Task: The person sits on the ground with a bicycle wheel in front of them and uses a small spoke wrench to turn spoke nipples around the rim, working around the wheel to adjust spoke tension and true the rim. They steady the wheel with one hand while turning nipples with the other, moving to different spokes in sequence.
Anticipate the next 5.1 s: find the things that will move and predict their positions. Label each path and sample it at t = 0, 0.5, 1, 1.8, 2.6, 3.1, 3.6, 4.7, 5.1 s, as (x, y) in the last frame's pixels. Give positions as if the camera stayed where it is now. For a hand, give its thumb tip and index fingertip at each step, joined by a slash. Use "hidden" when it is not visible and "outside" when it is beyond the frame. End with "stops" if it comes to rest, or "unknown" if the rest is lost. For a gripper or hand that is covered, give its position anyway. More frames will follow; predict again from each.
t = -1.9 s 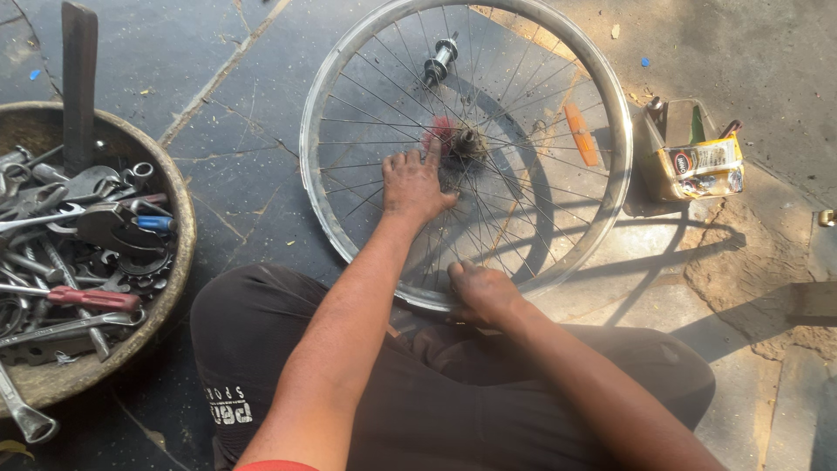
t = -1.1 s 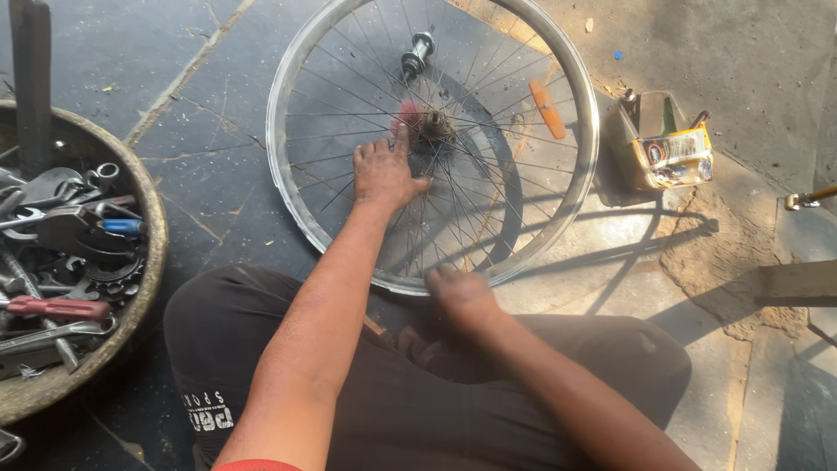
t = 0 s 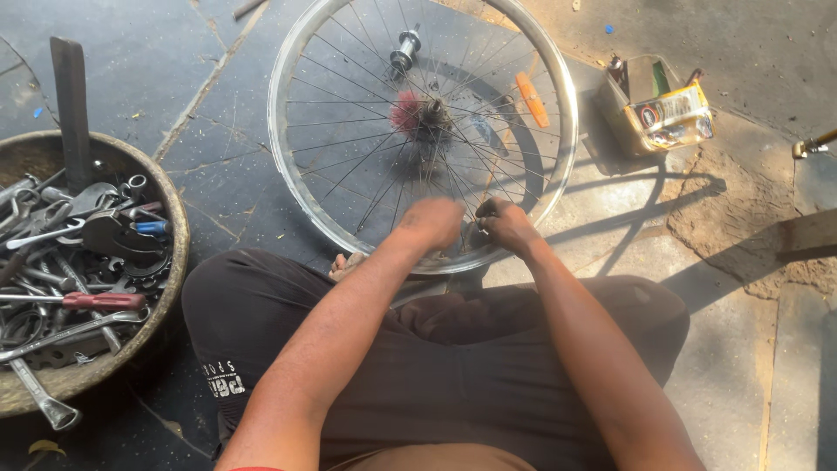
small metal spoke wrench: (481, 225) (482, 227) (481, 224) (469, 223) (470, 233) (471, 239) hidden (467, 245) (463, 244)
left hand: (449, 224)/(450, 222) (437, 249)/(438, 247) (456, 224)/(449, 205) (471, 208)/(445, 195) (468, 206)/(446, 196) (469, 200)/(447, 191) (470, 201)/(442, 185) (460, 204)/(444, 189) (458, 201)/(441, 188)
right hand: (482, 221)/(479, 213) (484, 225)/(479, 218) (480, 226)/(481, 214) (463, 242)/(472, 228) (462, 248)/(474, 244) (470, 248)/(467, 230) (457, 245)/(475, 232) (474, 254)/(451, 229) (460, 239)/(464, 225)

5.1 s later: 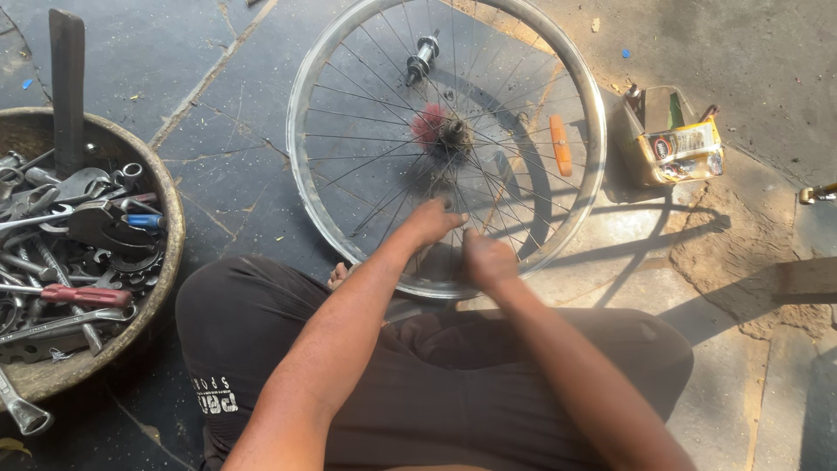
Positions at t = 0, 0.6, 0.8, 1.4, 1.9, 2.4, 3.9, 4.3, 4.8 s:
small metal spoke wrench: (467, 261) (462, 260) (463, 260) (455, 247) (460, 259) hidden hidden hidden (441, 242)
right hand: (464, 255)/(469, 242) (475, 271)/(452, 246) (471, 270)/(449, 251) (455, 261)/(455, 229) (463, 270)/(448, 241) (446, 266)/(459, 236) (445, 258)/(449, 236) (440, 262)/(448, 244) (435, 261)/(441, 237)

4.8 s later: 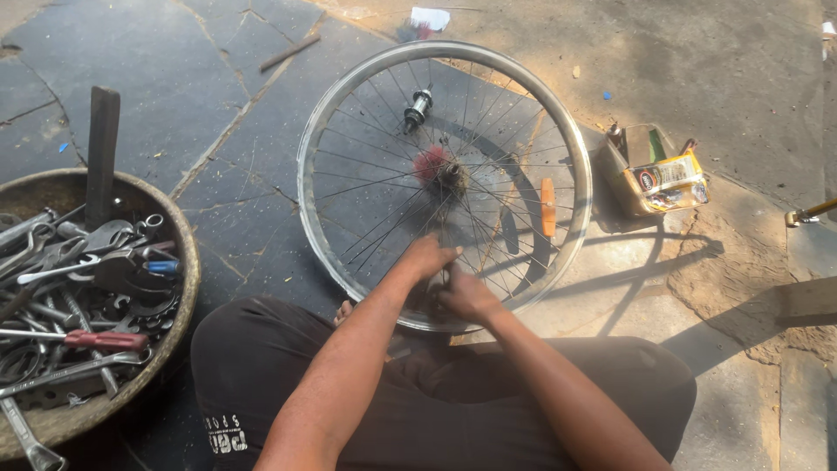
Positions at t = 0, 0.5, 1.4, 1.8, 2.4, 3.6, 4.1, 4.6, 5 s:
right hand: (437, 296)/(442, 272) (445, 292)/(442, 286) (438, 292)/(445, 271) (440, 291)/(443, 281) (439, 299)/(440, 283) (442, 300)/(435, 292) (436, 292)/(437, 274) (435, 295)/(440, 287) (434, 293)/(440, 272)

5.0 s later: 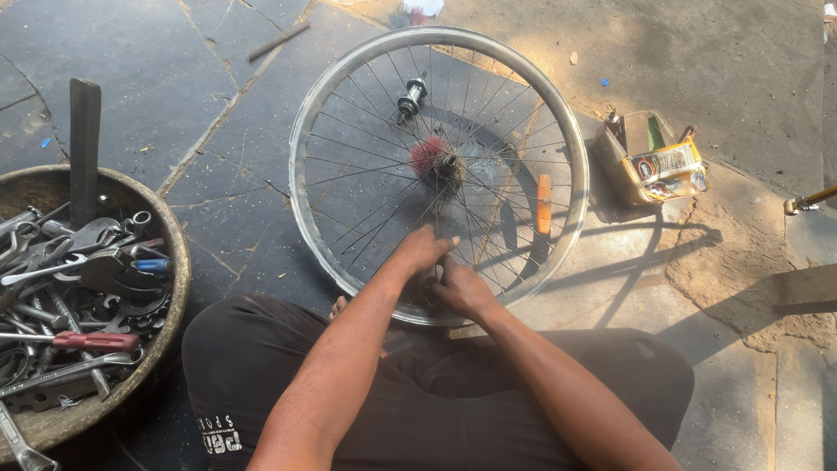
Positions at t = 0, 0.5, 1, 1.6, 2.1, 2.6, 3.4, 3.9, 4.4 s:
small metal spoke wrench: (438, 272) (443, 272) (447, 272) (457, 282) (466, 292) (489, 256) (458, 273) (457, 275) (455, 283)
left hand: (458, 240)/(430, 230) (459, 240)/(427, 225) (465, 241)/(439, 229) (454, 253)/(440, 269) (443, 308)/(432, 299) (459, 304)/(454, 298) (463, 246)/(462, 280) (462, 245)/(459, 280) (460, 237)/(454, 256)
right hand: (430, 287)/(437, 265) (439, 289)/(430, 268) (446, 283)/(450, 274) (454, 287)/(458, 285) (466, 289)/(465, 287) (489, 258)/(488, 253) (462, 277)/(456, 276) (450, 283)/(462, 290) (449, 288)/(460, 290)

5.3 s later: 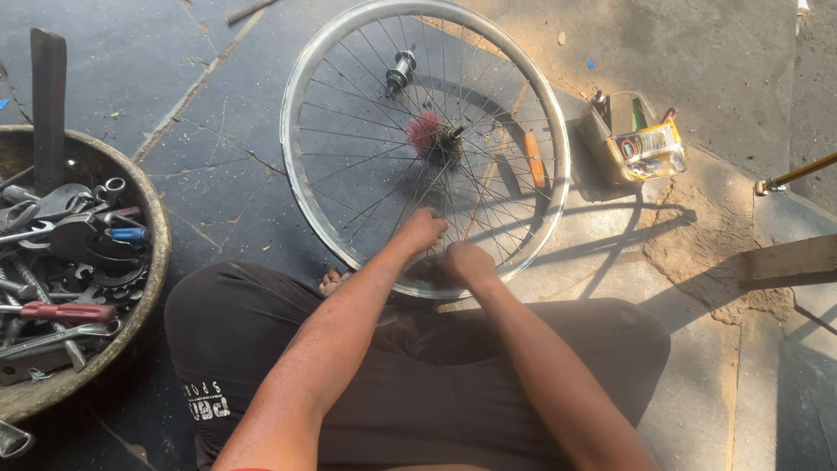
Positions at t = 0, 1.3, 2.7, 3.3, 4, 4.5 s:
left hand: (448, 222)/(447, 220) (454, 202)/(434, 197) (449, 201)/(431, 202) stops
right hand: (425, 265)/(450, 263) (434, 257)/(449, 238) (439, 256)/(446, 249) (436, 266)/(440, 245) (432, 263)/(434, 240) (432, 257)/(444, 239)

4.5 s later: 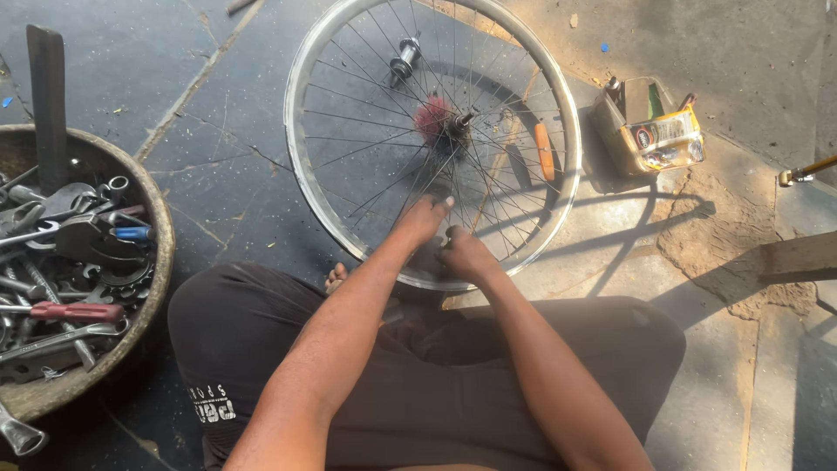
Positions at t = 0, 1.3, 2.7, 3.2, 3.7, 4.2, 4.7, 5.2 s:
small metal spoke wrench: hidden (448, 263) (446, 249) (446, 241) (445, 234) (442, 240) stops
left hand: (452, 197)/(435, 196) (449, 212)/(433, 202) (452, 208)/(439, 210) (453, 209)/(437, 219) (457, 207)/(440, 216) (453, 209)/(436, 225) (453, 215)/(440, 229) (451, 208)/(434, 227)

